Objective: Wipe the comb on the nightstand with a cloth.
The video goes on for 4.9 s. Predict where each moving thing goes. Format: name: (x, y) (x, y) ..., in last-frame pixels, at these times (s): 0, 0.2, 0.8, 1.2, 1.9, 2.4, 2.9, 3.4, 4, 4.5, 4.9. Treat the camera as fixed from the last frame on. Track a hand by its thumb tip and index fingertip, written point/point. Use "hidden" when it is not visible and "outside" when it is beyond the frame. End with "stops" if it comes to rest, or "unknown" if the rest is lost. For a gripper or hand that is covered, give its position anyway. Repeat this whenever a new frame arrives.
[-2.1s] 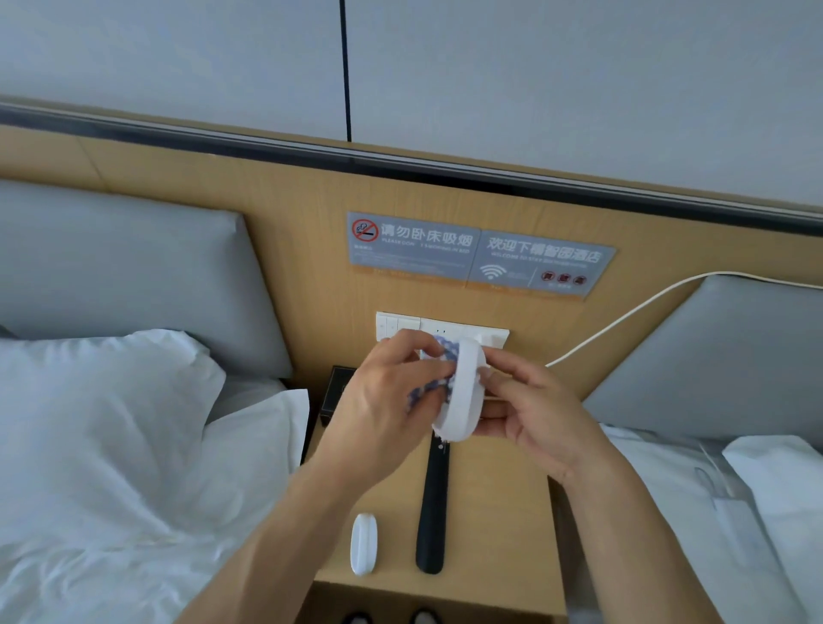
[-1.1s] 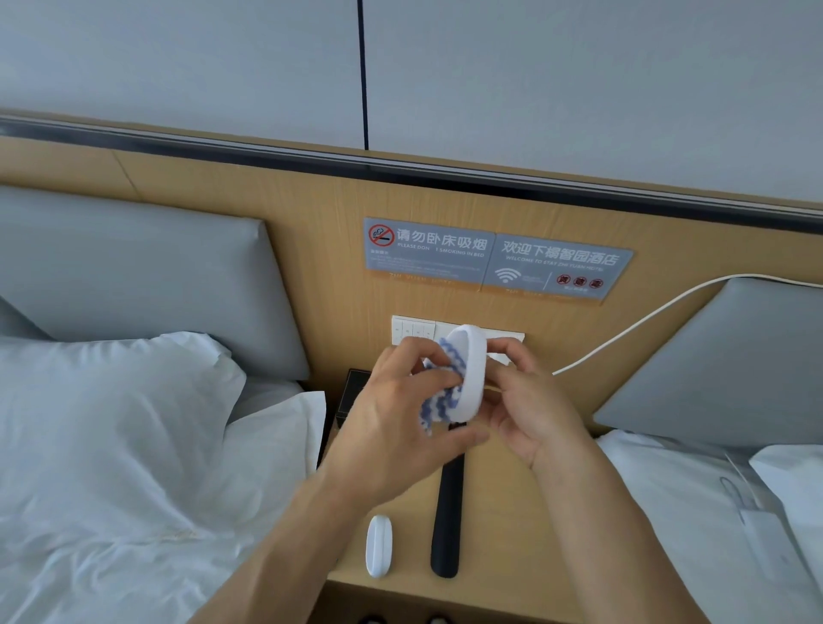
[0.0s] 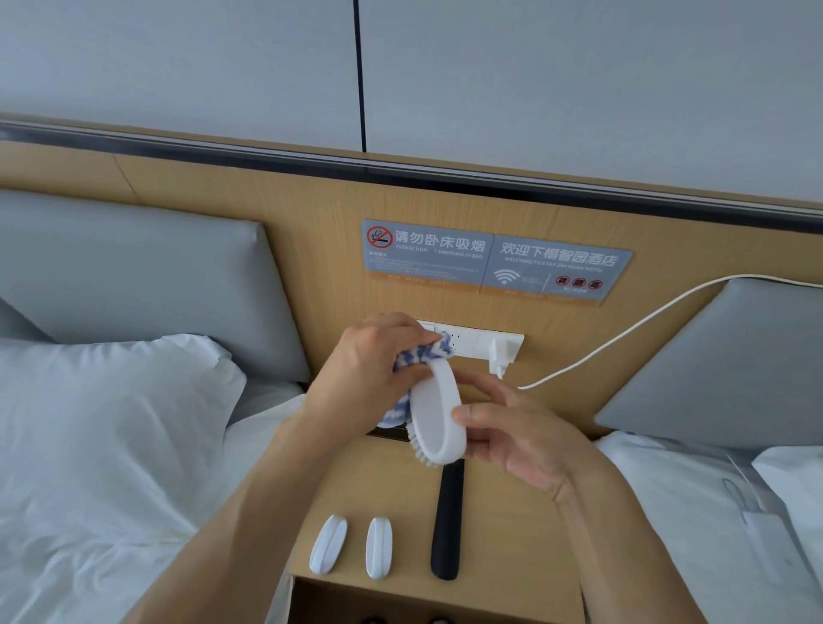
blue and white striped cloth: (414, 367) (430, 352) (449, 423) (450, 367) (455, 449) (459, 412) (444, 414) (450, 387) (444, 366) (450, 361) (458, 385)
white oval brush: (436, 412) (441, 406) (476, 400) (470, 395) (473, 371) (476, 351) (470, 340) (484, 336) (484, 353) (489, 345) (485, 334)
left hand: (423, 364)/(434, 339) (430, 358)/(429, 363) (440, 402)/(458, 413) (430, 374)/(448, 375) (443, 399)/(457, 376) (457, 407)/(456, 368) (447, 370)/(440, 351) (446, 356)/(439, 347) (435, 362)/(449, 328) (453, 344)/(466, 311) (450, 400)/(469, 364)
right hand: (448, 418)/(432, 378) (447, 408)/(434, 362) (478, 388)/(457, 358) (474, 382)/(452, 352) (479, 368)/(469, 347) (483, 362)/(477, 327) (467, 370)/(482, 298) (470, 363)/(487, 313) (470, 371)/(486, 316) (470, 374)/(491, 311) (485, 375)/(489, 333)

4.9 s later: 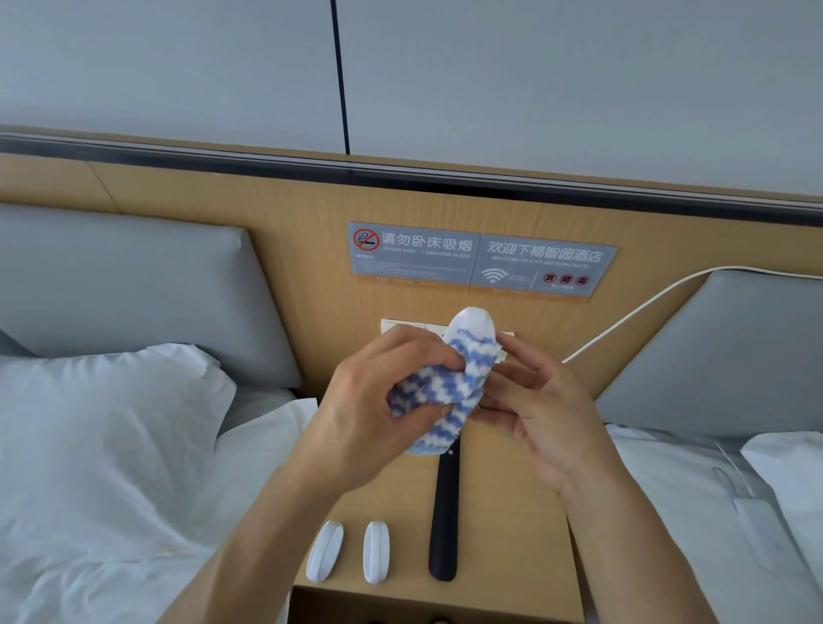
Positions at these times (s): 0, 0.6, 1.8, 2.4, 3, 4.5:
blue and white striped cloth: (447, 386) (441, 396) (372, 429) (354, 482) (348, 500) (407, 484)
white oval brush: (473, 335) (479, 352) (423, 475) (412, 548) (400, 560) (400, 560)
left hand: (440, 401)/(458, 365) (451, 359)/(448, 337) (374, 431)/(367, 399) (354, 481)/(348, 459) (348, 501)/(343, 478) (407, 481)/(399, 463)
right hand: (474, 376)/(477, 333) (454, 388)/(470, 336) (431, 484)/(436, 469) (417, 559)/(426, 548) (421, 556)/(432, 531) (516, 429)/(530, 439)

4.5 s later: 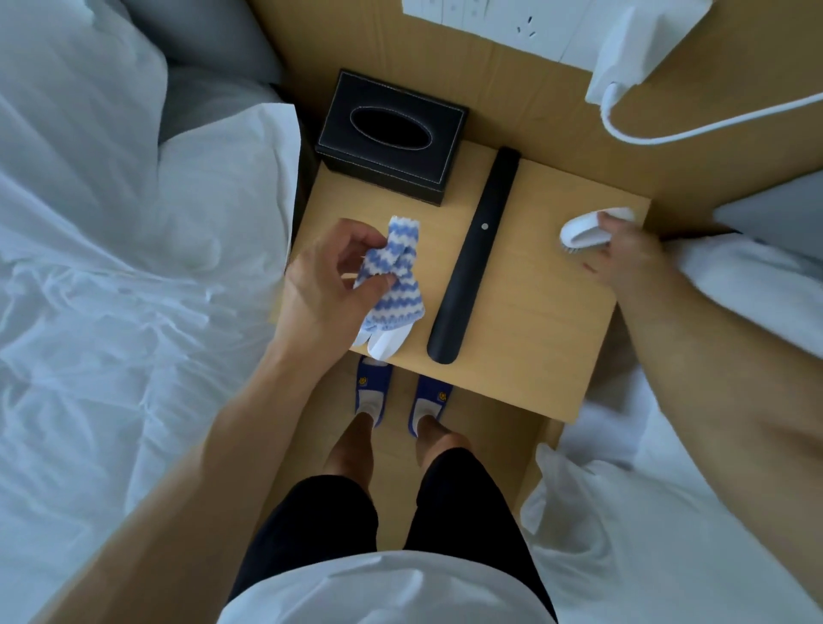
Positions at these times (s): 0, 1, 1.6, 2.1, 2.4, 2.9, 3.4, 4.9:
blue and white striped cloth: (392, 277) (469, 167) hidden (331, 290) (404, 229) (405, 256) outside (430, 360)
white oval brush: (594, 229) (515, 252) (609, 117) hidden hidden (616, 65) (480, 219) hidden
left hand: (394, 271)/(383, 243) (539, 2)/(546, 23) unknown
right hand: (596, 214)/(608, 231) (519, 245)/(558, 65) unknown

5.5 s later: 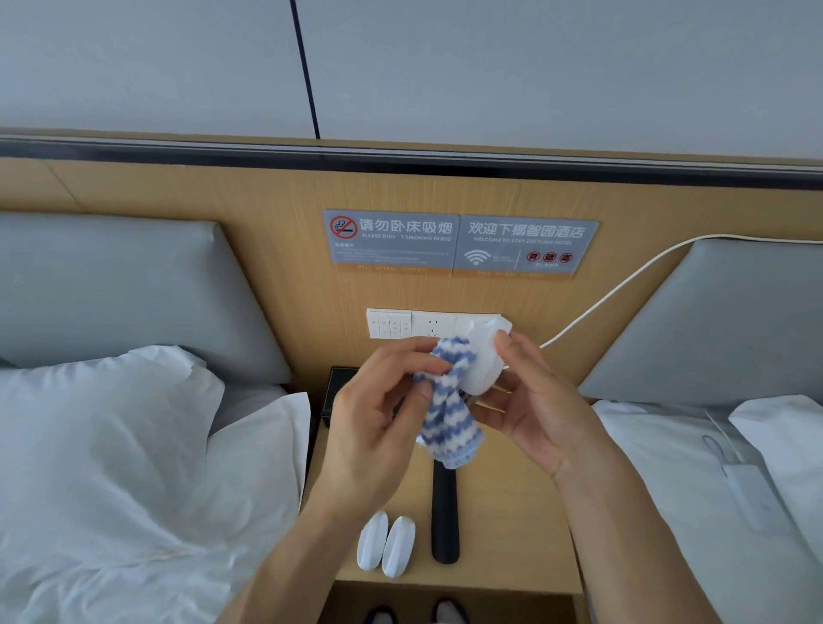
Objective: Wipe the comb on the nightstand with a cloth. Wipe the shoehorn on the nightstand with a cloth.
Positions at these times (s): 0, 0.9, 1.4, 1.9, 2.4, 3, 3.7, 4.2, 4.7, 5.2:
blue and white striped cloth: (447, 405) (429, 399) (441, 403) (406, 406) (395, 400) (436, 428) (384, 433) (383, 479) (388, 507) (392, 490)
white oval brush: (482, 356) (455, 348) (456, 342) (429, 367) (420, 382) (431, 375) (438, 468) (471, 519) (472, 531) (473, 530)
left hand: (419, 378)/(444, 367) (432, 370)/(429, 343) (445, 383)/(437, 351) (418, 348)/(409, 346) (408, 345)/(390, 343) (448, 435)/(435, 398) (389, 435)/(383, 405) (388, 478)/(375, 451) (389, 505)/(383, 479) (393, 487)/(384, 466)
right hand: (491, 338)/(472, 333) (449, 375)/(465, 302) (466, 364)/(476, 322) (443, 389)/(455, 342) (443, 402)/(453, 338) (462, 391)/(459, 360) (458, 487)/(457, 458) (481, 541)/(487, 523) (484, 554)/(489, 538) (463, 490)/(476, 486)

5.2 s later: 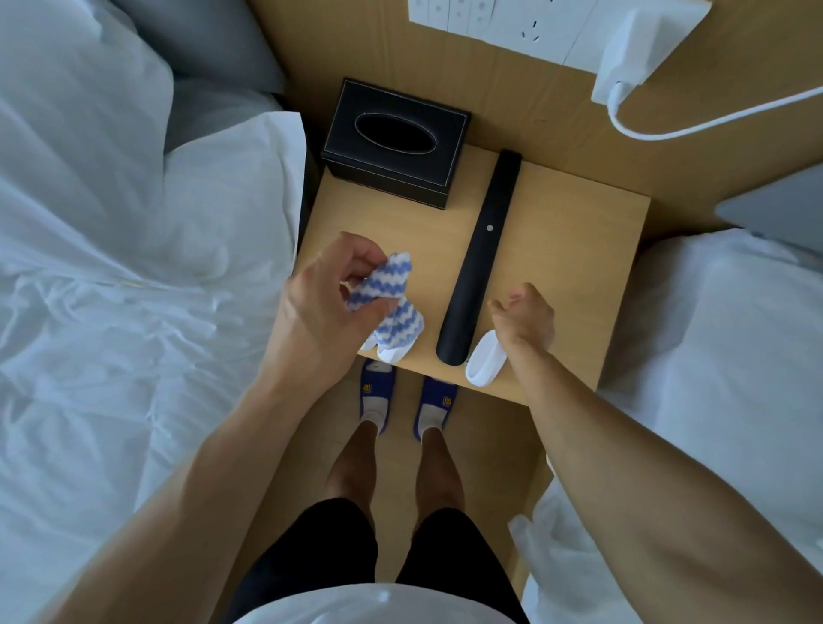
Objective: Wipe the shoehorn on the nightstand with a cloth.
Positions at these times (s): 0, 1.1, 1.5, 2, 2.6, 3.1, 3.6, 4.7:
blue and white striped cloth: (390, 302) (352, 261) (310, 196) hidden hidden hidden hidden hidden
long black shoehorn: (481, 255) (496, 284) (493, 260) hidden hidden hidden hidden hidden
left hand: (392, 297)/(383, 265) (360, 246)/(339, 194) (328, 154)/(276, 50) unknown
right hand: (493, 299)/(510, 298) (502, 272)/(493, 255) (496, 264)/(461, 199) unknown

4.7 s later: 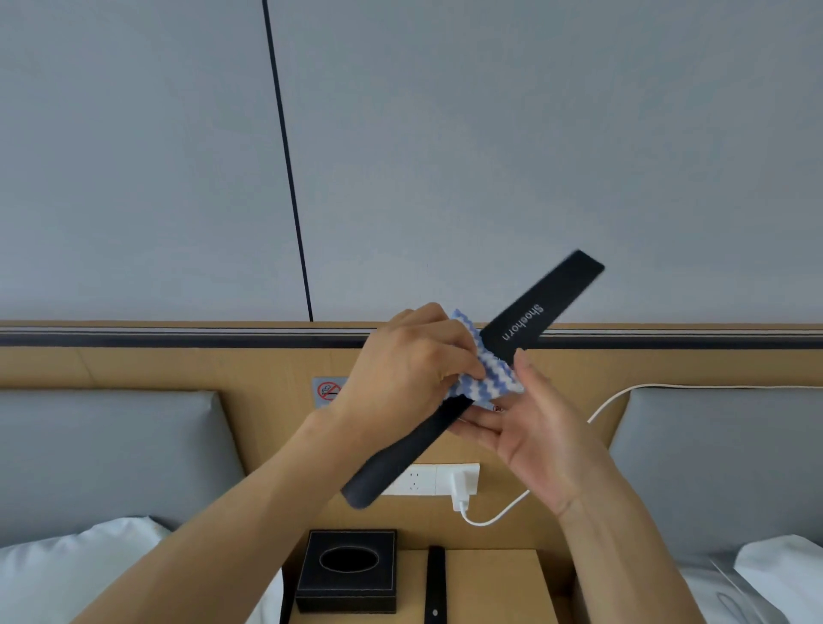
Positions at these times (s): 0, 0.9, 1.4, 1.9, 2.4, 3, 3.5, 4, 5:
blue and white striped cloth: (484, 369) (376, 380) (444, 402) (406, 456) (381, 450) (439, 399) (392, 278) (425, 282) (431, 362)
long black shoehorn: (476, 376) (547, 367) (504, 364) (451, 372) (436, 429) (435, 446) (418, 441) (427, 394) (454, 377)
left hand: (452, 366)/(473, 373) (351, 389)/(367, 377) (420, 403)/(441, 394) (419, 410)/(431, 396) (384, 413)/(394, 400) (416, 414)/(432, 404) (364, 287)/(386, 274) (398, 298)/(415, 283) (410, 394)/(418, 389)
right hand: (506, 350)/(464, 346) (530, 368)/(528, 347) (471, 376)/(450, 369) (431, 416)/(435, 390) (430, 441)/(423, 411) (421, 451)/(419, 436) (408, 452)/(396, 430) (415, 404)/(405, 392) (446, 378)/(423, 363)

